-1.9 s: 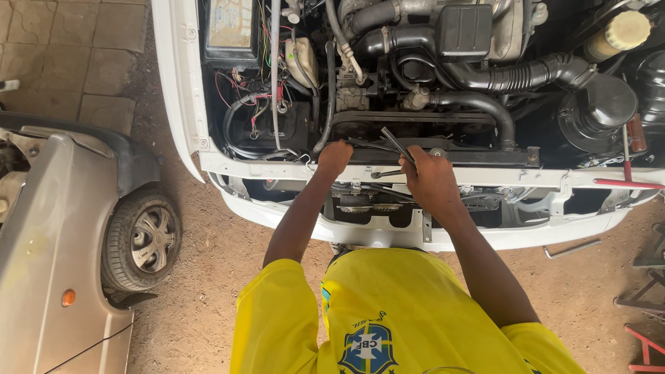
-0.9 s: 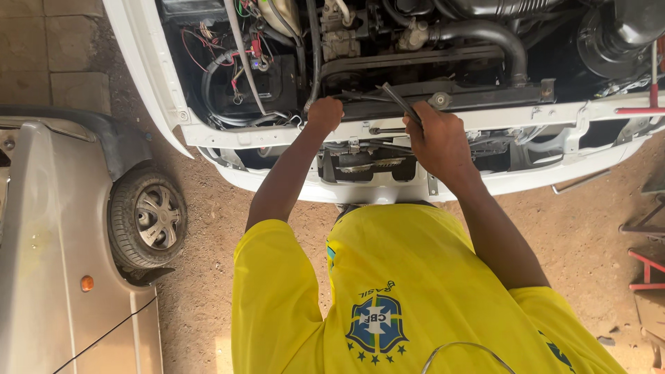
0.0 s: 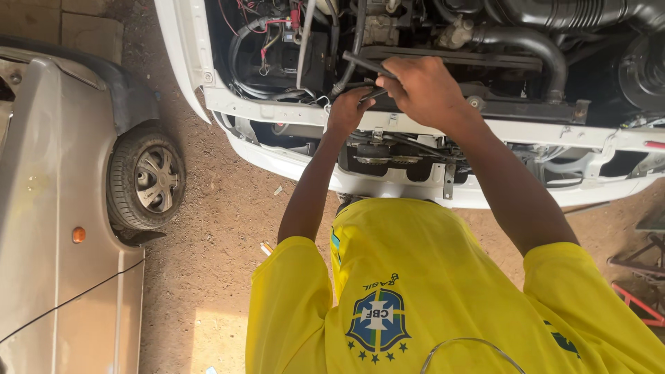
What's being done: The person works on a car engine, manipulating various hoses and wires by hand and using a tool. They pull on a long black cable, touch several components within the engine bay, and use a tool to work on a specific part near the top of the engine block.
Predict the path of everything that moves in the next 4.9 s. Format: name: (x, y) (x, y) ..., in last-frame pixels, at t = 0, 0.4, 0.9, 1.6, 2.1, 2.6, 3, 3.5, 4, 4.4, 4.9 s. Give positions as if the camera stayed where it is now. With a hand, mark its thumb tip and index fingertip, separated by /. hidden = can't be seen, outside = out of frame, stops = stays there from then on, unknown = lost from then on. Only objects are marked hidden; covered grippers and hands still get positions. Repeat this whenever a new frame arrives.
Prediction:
black T-handle socket wrench: (380, 77) (352, 78) (350, 76) (375, 66) (371, 74) (354, 55) (355, 51) (359, 54) (358, 41) (347, 45) (362, 44)
left hand: (373, 102)/(371, 88) (368, 103)/(363, 99) (369, 104)/(362, 103) (372, 105)/(372, 96) (367, 95)/(363, 85) (365, 95)/(359, 83) (322, 80)/(337, 61) outside/(351, 20) outside/(365, 25) (380, 98)/(372, 82) (309, 35)/(322, 32)
right hand: (380, 83)/(388, 76) (355, 87)/(361, 79) (352, 84)/(361, 79) (368, 43)/(361, 44) (368, 43)/(359, 37) (358, 72)/(366, 25) (364, 51)/(380, 29) (365, 88)/(371, 71) (338, 2)/outside (339, 12)/(335, 13) (380, 15)/(396, 13)

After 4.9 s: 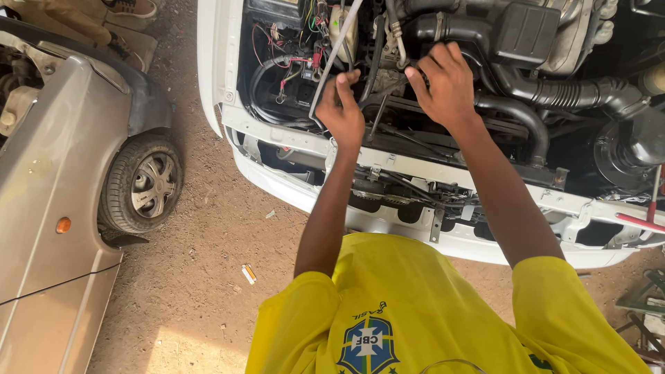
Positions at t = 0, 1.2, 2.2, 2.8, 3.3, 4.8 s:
black T-handle socket wrench: (389, 91) (388, 108) (385, 108) (375, 96) (381, 83) (388, 100)
left hand: (345, 77)/(355, 77) (367, 34)/(381, 34) (413, 131)/(364, 81) (401, 133)/(362, 90) (393, 128)/(375, 84) (359, 127)/(370, 118)
right hand: (407, 70)/(421, 71) (401, 121)/(406, 142) (392, 71)/(388, 52) (367, 77)/(356, 75) (378, 54)/(385, 61) (393, 48)/(396, 59)

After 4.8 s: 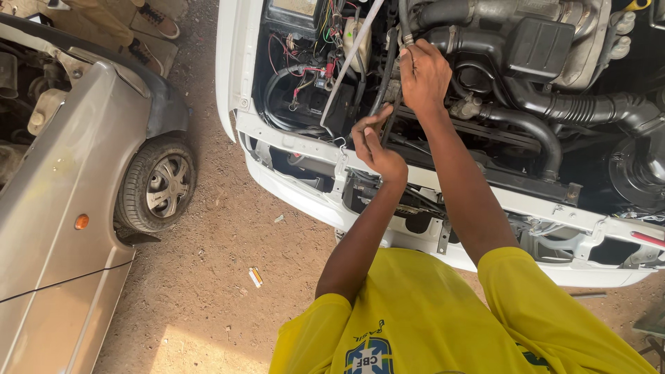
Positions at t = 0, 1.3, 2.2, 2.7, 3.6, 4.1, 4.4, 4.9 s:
black T-handle socket wrench: (397, 102) (397, 111) (403, 82) (501, 62) (602, 142) (596, 146) (592, 155) (603, 167)
left hand: (368, 129)/(379, 120) (367, 120)/(371, 115) (337, 114)/(354, 93) (448, 118)/(414, 84) (555, 177)/(545, 176) (553, 180)/(543, 177) (552, 178)/(541, 172) (544, 181)/(539, 178)
right hand: (403, 50)/(406, 60) (393, 123)/(434, 90) (397, 101)/(415, 89) (522, 67)/(548, 71) (635, 145)/(656, 141) (630, 150)/(648, 144) (659, 154)/(663, 150) outside/(659, 146)

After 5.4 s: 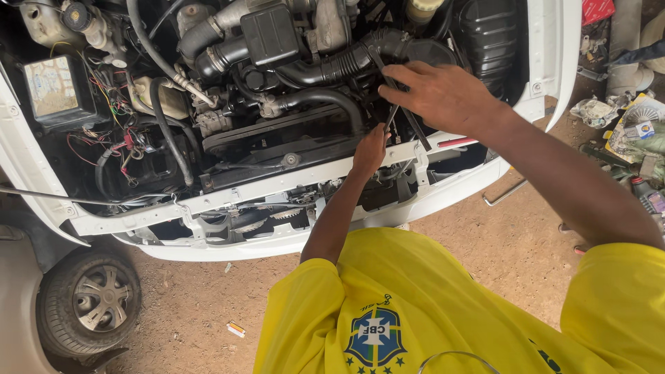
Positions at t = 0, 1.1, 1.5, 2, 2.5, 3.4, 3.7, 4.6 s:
black T-handle socket wrench: (399, 100) (408, 108) (401, 117) (402, 103) (394, 102) (391, 113) (394, 108) (397, 102)
right hand: (419, 101)/(398, 94) (413, 106)/(400, 94) (405, 124)/(400, 104) (394, 108)/(409, 94) (413, 117)/(408, 95) (403, 117)/(405, 90) (418, 109)/(385, 107) (400, 111)/(390, 91)

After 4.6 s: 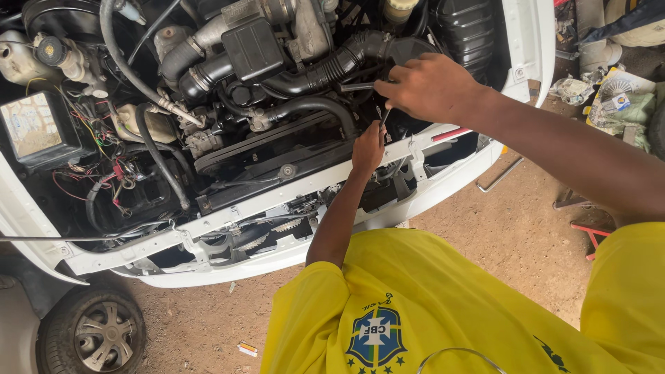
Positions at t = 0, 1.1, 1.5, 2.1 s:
black T-handle socket wrench: (387, 93) (402, 93) (391, 91) (377, 93)
left hand: (382, 131)/(381, 131) (381, 132)/(381, 129) (380, 133)/(379, 129) (353, 98)/(373, 84)
right hand: (393, 102)/(381, 83) (430, 111)/(390, 82) (399, 113)/(391, 69) (371, 107)/(402, 64)

